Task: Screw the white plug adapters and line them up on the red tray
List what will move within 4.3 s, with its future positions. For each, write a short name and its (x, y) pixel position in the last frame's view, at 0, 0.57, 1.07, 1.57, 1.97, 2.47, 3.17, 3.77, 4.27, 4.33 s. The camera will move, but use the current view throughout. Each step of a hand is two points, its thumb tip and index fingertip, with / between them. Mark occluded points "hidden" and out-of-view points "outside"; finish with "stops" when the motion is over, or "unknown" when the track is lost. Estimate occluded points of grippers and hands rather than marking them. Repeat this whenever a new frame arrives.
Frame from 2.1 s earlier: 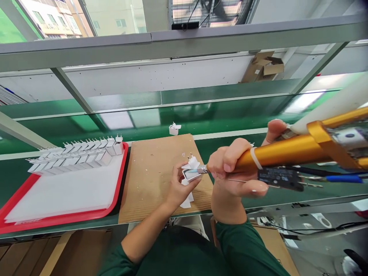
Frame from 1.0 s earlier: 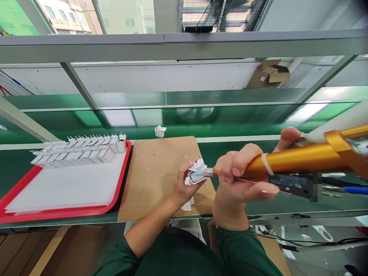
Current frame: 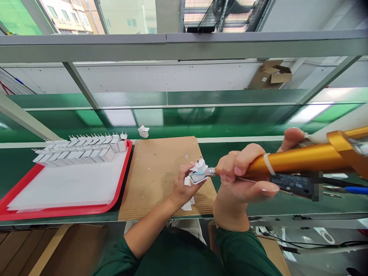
gold dispenser tool with blue tip: (298, 160) (263, 163) (258, 159) (269, 158) (263, 165) (270, 158) (264, 159) (264, 160) (268, 160) (269, 159)
white plug adapter: (198, 173) (172, 167) (159, 167) stops
white plug adapter: (144, 132) (144, 132) (124, 133) (132, 151) (155, 201) (162, 198) (166, 195) (170, 183) (176, 175) (177, 174)
left hand: (205, 182)/(194, 165) (179, 175)/(175, 161) (138, 128)/(128, 123) unknown
right hand: (277, 191)/(242, 165) (289, 198)/(244, 170) (267, 186)/(245, 155) (276, 197)/(289, 131) (290, 199)/(256, 160) (284, 188)/(243, 165) (276, 176)/(242, 172) (301, 186)/(242, 173) (280, 187)/(240, 177) (279, 188)/(241, 177)

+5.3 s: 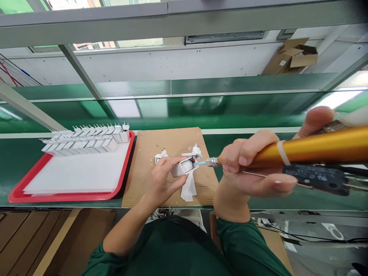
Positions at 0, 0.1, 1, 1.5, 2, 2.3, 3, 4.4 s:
gold dispenser tool with blue tip: (305, 150) (306, 150) (310, 151) (319, 158) (323, 162) (321, 161) (320, 161) (294, 163)
white plug adapter: (185, 166) (185, 166) (184, 166) (188, 166) (202, 169) (202, 170) (201, 169) (176, 176)
left hand: (183, 172)/(187, 160) (183, 172)/(186, 160) (182, 172)/(186, 160) (187, 174)/(186, 163) (203, 179)/(196, 167) (204, 180)/(196, 167) (203, 179)/(195, 167) (180, 187)/(175, 164)
right hand: (291, 186)/(251, 165) (292, 183)/(248, 163) (294, 190)/(244, 165) (322, 207)/(286, 166) (312, 211)/(301, 159) (319, 215)/(296, 160) (315, 207)/(336, 125) unknown

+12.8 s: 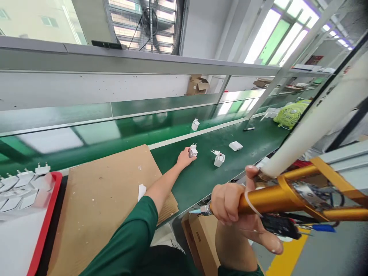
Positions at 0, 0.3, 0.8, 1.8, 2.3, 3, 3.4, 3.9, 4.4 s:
gold dispenser tool with blue tip: (276, 199) (268, 187) (242, 188) (235, 184) (242, 185) (243, 190) (249, 209) hidden hidden
white plug adapter: (193, 151) (157, 172) (135, 193) (143, 208) (147, 209) (146, 211) (153, 206) (160, 207) (159, 208)
left hand: (196, 158)/(192, 148) (156, 182)/(159, 169) (134, 195)/(135, 184) (145, 216)/(142, 193) (147, 217)/(145, 195) (147, 219)/(145, 196) (158, 213)/(151, 193) (167, 213)/(157, 193) (168, 213)/(156, 193)
right hand: (286, 258)/(242, 166) (266, 235)/(249, 161) (269, 231)/(238, 155) (218, 219)/(215, 170) (234, 225)/(212, 202) (236, 245)/(222, 197) unknown

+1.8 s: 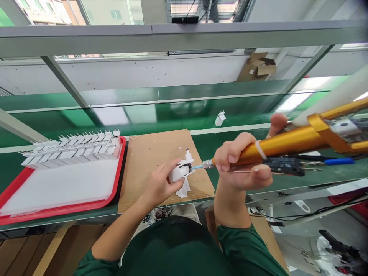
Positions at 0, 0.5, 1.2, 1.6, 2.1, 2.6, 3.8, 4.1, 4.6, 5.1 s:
gold dispenser tool with blue tip: (287, 143) (294, 147) (294, 149) (296, 154) (293, 154) (286, 153) (285, 155) (283, 155) (258, 149) (266, 151)
white plug adapter: (181, 170) (184, 172) (184, 172) (188, 172) (194, 174) (194, 174) (193, 174) (193, 174) (165, 160) (165, 160)
white plug adapter: (220, 119) (220, 119) (220, 119) (220, 119) (220, 119) (220, 119) (220, 119) (220, 119) (220, 119) (190, 142)
left hand: (180, 177)/(180, 161) (182, 179)/(182, 163) (181, 180)/(182, 164) (190, 180)/(186, 164) (198, 182)/(191, 165) (199, 182)/(191, 164) (197, 182)/(192, 165) (197, 181)/(191, 165) (170, 170)/(168, 158) unknown
right hand: (261, 167)/(268, 134) (275, 174)/(257, 159) (274, 185)/(269, 155) (297, 201)/(266, 163) (297, 191)/(275, 156) (300, 203)/(269, 163) (289, 198)/(263, 170) (296, 203)/(259, 167) (290, 181)/(274, 120) (277, 178)/(280, 127)

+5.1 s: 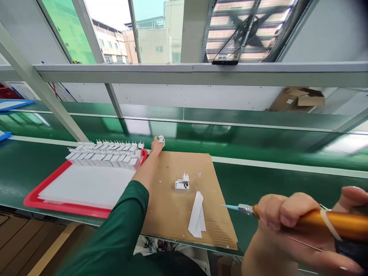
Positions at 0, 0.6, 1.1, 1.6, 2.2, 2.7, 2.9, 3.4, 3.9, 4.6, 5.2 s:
gold dispenser tool with blue tip: (333, 225) (331, 236) (349, 250) outside hidden hidden hidden hidden hidden hidden hidden
white plug adapter: (219, 185) (173, 219) (172, 237) (208, 238) (241, 250) (246, 250) (248, 250) (251, 249) (256, 257) (235, 248) (228, 244)
right hand: outside/(356, 195) outside/(339, 208) unknown

